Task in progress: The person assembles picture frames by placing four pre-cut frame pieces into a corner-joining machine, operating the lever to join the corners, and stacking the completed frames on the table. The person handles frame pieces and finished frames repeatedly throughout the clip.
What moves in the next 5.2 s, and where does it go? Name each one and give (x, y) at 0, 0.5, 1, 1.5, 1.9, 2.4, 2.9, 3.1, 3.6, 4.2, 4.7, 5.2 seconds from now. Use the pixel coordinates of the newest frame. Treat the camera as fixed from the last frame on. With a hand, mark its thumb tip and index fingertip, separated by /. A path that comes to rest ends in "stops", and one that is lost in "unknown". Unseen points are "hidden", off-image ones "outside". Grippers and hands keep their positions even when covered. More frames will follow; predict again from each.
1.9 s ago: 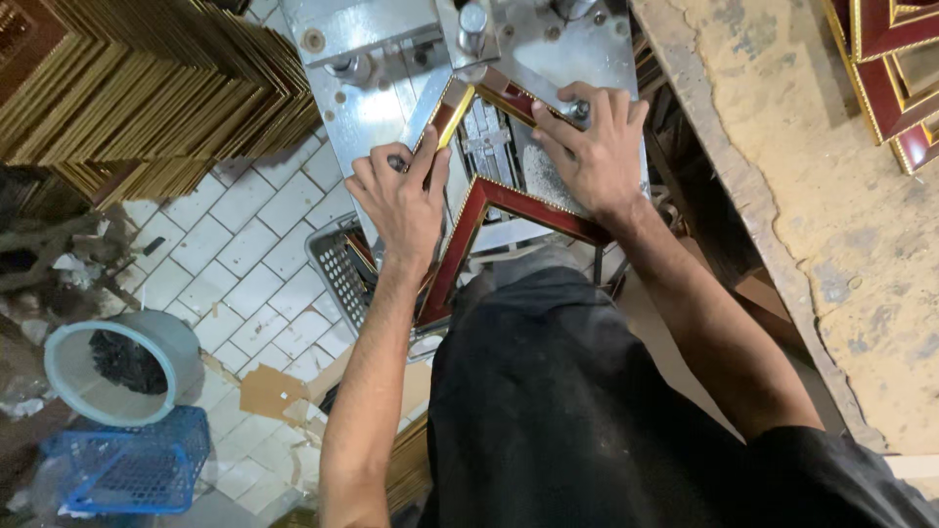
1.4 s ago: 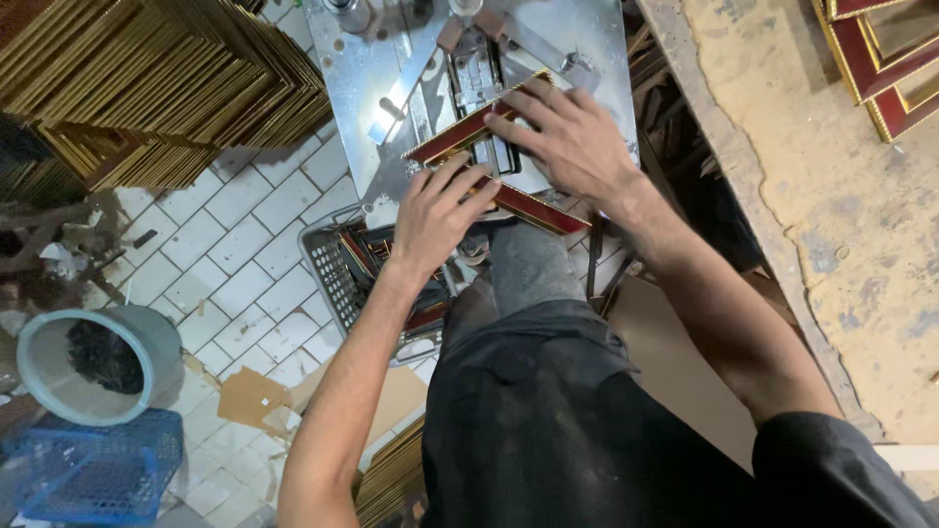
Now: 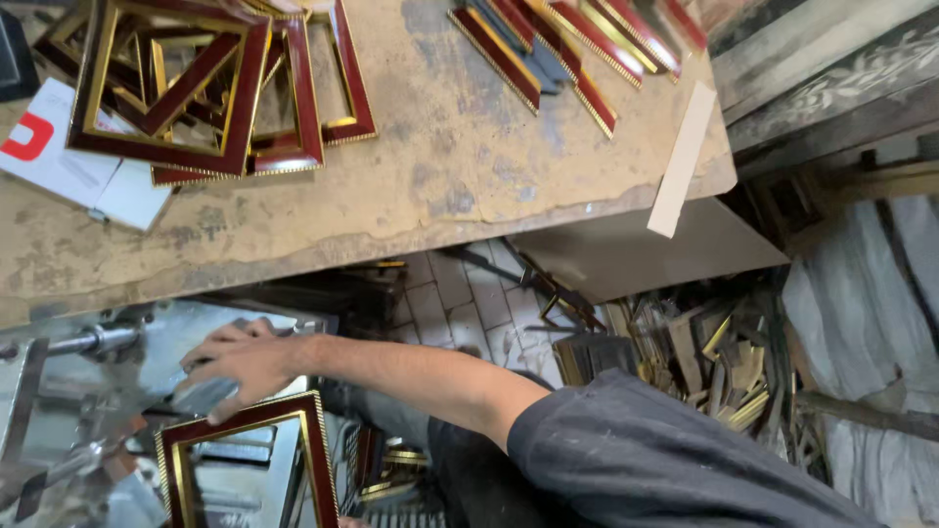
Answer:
red and gold picture frame: (246, 472) outside outside (266, 482) (231, 446) (210, 445) (246, 454) (312, 424) (312, 439) (319, 429) (315, 428) (323, 422)
stack of red and gold picture frames: (205, 88) (205, 88) (205, 88) (205, 88) (205, 88) (205, 88) (205, 88) (205, 88) (226, 95) (242, 89) (272, 117) (245, 83)
left hand: (304, 457)/(313, 458) outside outside (133, 465)/(152, 461) (202, 487)/(173, 496) (200, 458)/(169, 467) (294, 475)/(293, 499) (324, 477)/(344, 463) (288, 480)/(313, 463) (309, 465)/(332, 439) (311, 451)/(331, 429) (322, 438)/(340, 413)
right hand: (193, 450)/(153, 406) (174, 467)/(148, 411) (162, 484)/(142, 430) (278, 446)/(172, 426) (226, 399)/(202, 384) (204, 393)/(189, 383) (298, 419)/(258, 413) (406, 440)/(367, 443) (263, 133)/(204, 113) (223, 81)/(190, 62) (337, 112)/(324, 115) (273, 57)/(253, 59)

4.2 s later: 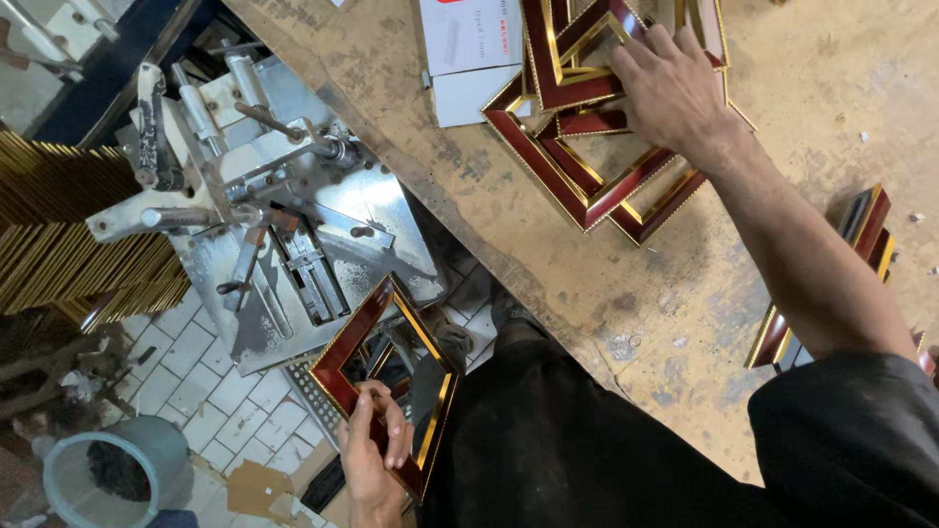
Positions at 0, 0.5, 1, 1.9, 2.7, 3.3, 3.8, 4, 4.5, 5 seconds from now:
red and gold picture frame: (387, 384) (387, 383) (397, 387) (368, 341) (429, 329) (520, 331) hidden hidden hidden hidden
stack of red and gold picture frames: (616, 110) (604, 140) (621, 102) hidden (483, 312) (574, 316) (596, 232) (630, 184) (594, 178) (586, 245)
left hand: (357, 391)/(384, 391) (368, 386)/(390, 383) (382, 390)/(405, 381) (370, 324)/(378, 295) (421, 400)/(486, 324) (526, 381)/(584, 296) (526, 290)/(455, 180) (531, 230)/(483, 125) (516, 226)/(524, 194) (499, 255)/(489, 203)
right hand: (612, 88)/(613, 52) (643, 187)/(634, 178) (662, 108)/(649, 94) unknown

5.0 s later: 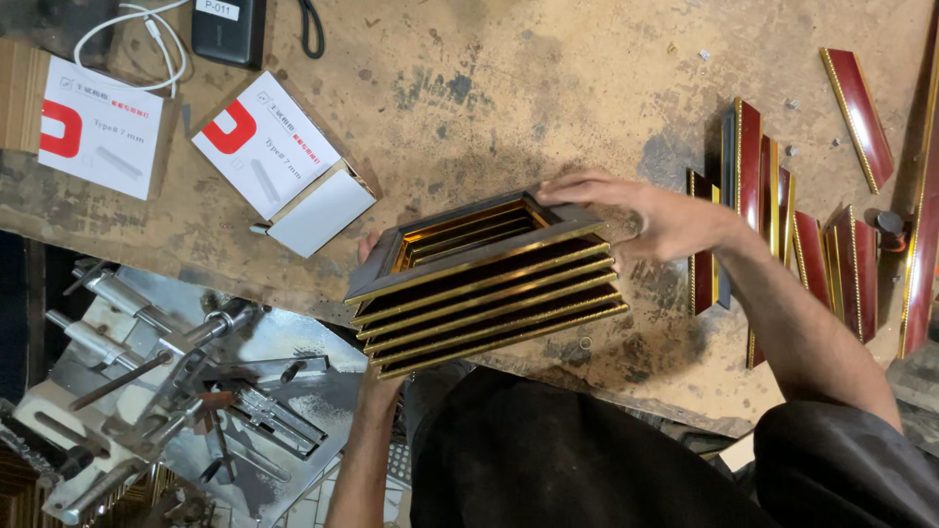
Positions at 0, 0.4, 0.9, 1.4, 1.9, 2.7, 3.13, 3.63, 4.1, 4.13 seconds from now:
stack of red and gold picture frames: (484, 286) (504, 275) (513, 257) (532, 223) (537, 212) (488, 269) (478, 295) (501, 269) outside outside
left hand: (427, 307)/(395, 262) (429, 263)/(391, 226) (446, 237)/(419, 213) (456, 295)/(419, 222) (483, 297)/(433, 244) (466, 331)/(409, 269) (449, 325)/(419, 270) (446, 286)/(433, 243) outside outside
right hand: (590, 256)/(537, 197) (620, 187)/(579, 229) (772, 218)/(691, 225) (488, 288)/(485, 282) (624, 290)/(703, 130) (564, 306)/(541, 251) (576, 287)/(581, 206) (566, 260)/(554, 210) outside outside

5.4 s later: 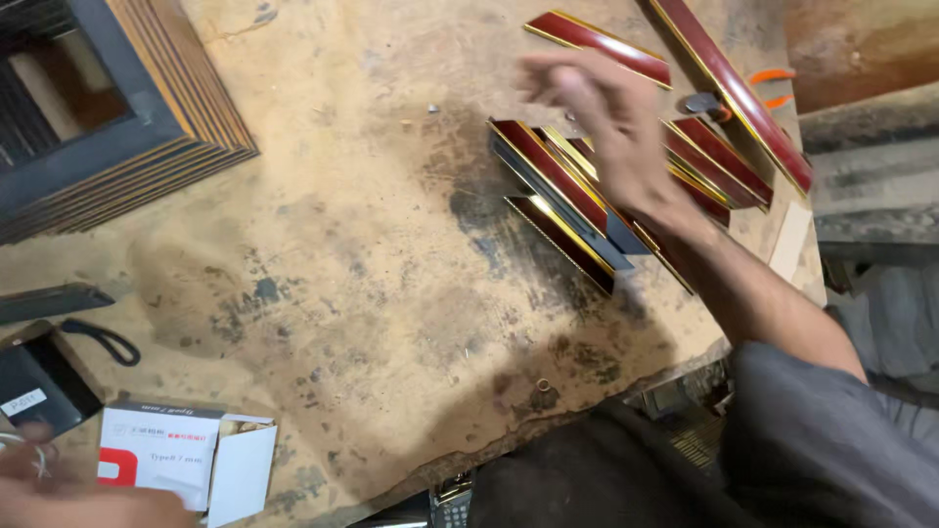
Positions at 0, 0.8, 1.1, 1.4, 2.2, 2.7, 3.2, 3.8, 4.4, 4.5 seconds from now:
short red and gold frame piece: (712, 173) (712, 173) (687, 147) (572, 228) (431, 416) (397, 468) outside outside outside outside
right hand: (560, 91)/(527, 72) (552, 297)/(574, 240) (671, 185)/(717, 147) (582, 252)/(603, 217) (580, 320)/(580, 293) (666, 160)/(662, 141) (525, 248)/(508, 234) (388, 506)/outside outside outside

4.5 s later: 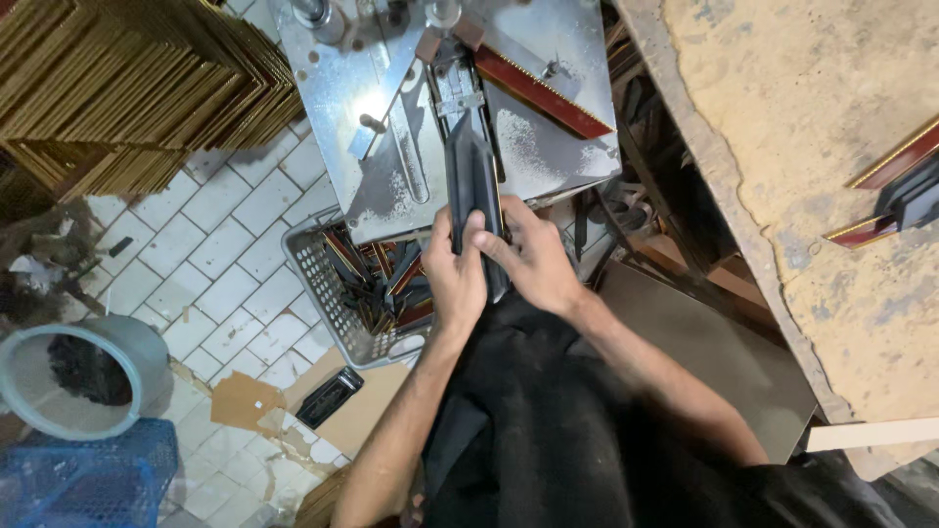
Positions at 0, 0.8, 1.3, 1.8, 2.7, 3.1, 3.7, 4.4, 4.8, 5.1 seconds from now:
short red and gold frame piece: (472, 191) (387, 144) (380, 154) (386, 148) (394, 137) (395, 129) (395, 130) (387, 124) stops
short red and gold frame piece: (491, 220) (903, 178) stops
strip of metal V-nails: hidden hidden hidden hidden hidden hidden outside (460, 91) (468, 130) (454, 102)
left hand: (473, 213)/(469, 201) (388, 166)/(359, 151) (371, 176)/(354, 170) (375, 170)/(359, 161) (382, 158)/(366, 145) (384, 148)/(370, 137) (394, 142)/(374, 129) (488, 172)/(438, 110) (479, 169)/(457, 143) (469, 167)/(458, 153)
right hand: (484, 231)/(490, 205) (849, 53)/(889, 12) (669, 52)/(682, 22) outside outside outside outside (456, 95)/(455, 78) (460, 133)/(464, 116) (453, 130)/(452, 92)

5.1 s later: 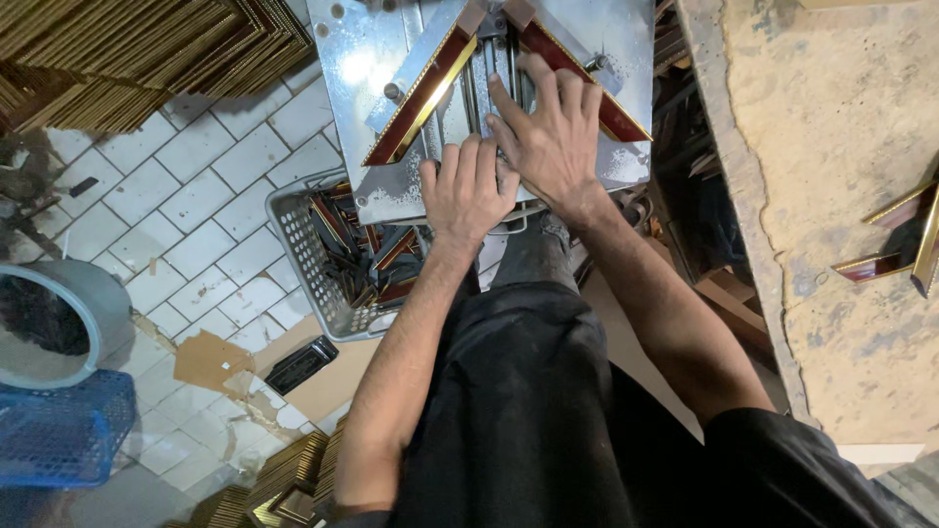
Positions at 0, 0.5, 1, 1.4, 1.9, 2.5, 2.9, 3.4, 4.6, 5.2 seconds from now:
short red and gold frame piece: (421, 97) (435, 83) (452, 70) (450, 68) (450, 72) (439, 102) (423, 104) (440, 181) stops
long red and gold frame piece: (587, 84) (576, 80) (555, 74) (549, 68) (540, 72) (558, 105) (516, 108) (530, 170) stops
short red and gold frame piece: (929, 242) (929, 242) (929, 242) (929, 242) (929, 242) (929, 242) outside (717, 222) (433, 101) (442, 58)
long red and gold frame piece: hidden hidden hidden hidden hidden hidden hidden (732, 228) (553, 109) (527, 63)
left hand: (497, 152)/(488, 136) (441, 137)/(419, 100) (450, 117)/(432, 85) (446, 112)/(433, 80) (442, 113)/(427, 83) (424, 144)/(403, 121) (406, 154)/(374, 136) (597, 214)/(587, 160) (421, 147)/(418, 117) (435, 98)/(421, 68)
right hand: (485, 110)/(491, 69) (581, 127)/(592, 94) (548, 114)/(549, 80) (542, 108)/(538, 71) (536, 103)/(549, 79) (576, 131)/(609, 86) (914, 214)/outside (714, 228)/(725, 200) (565, 157)/(576, 142) (523, 80)/(535, 65)

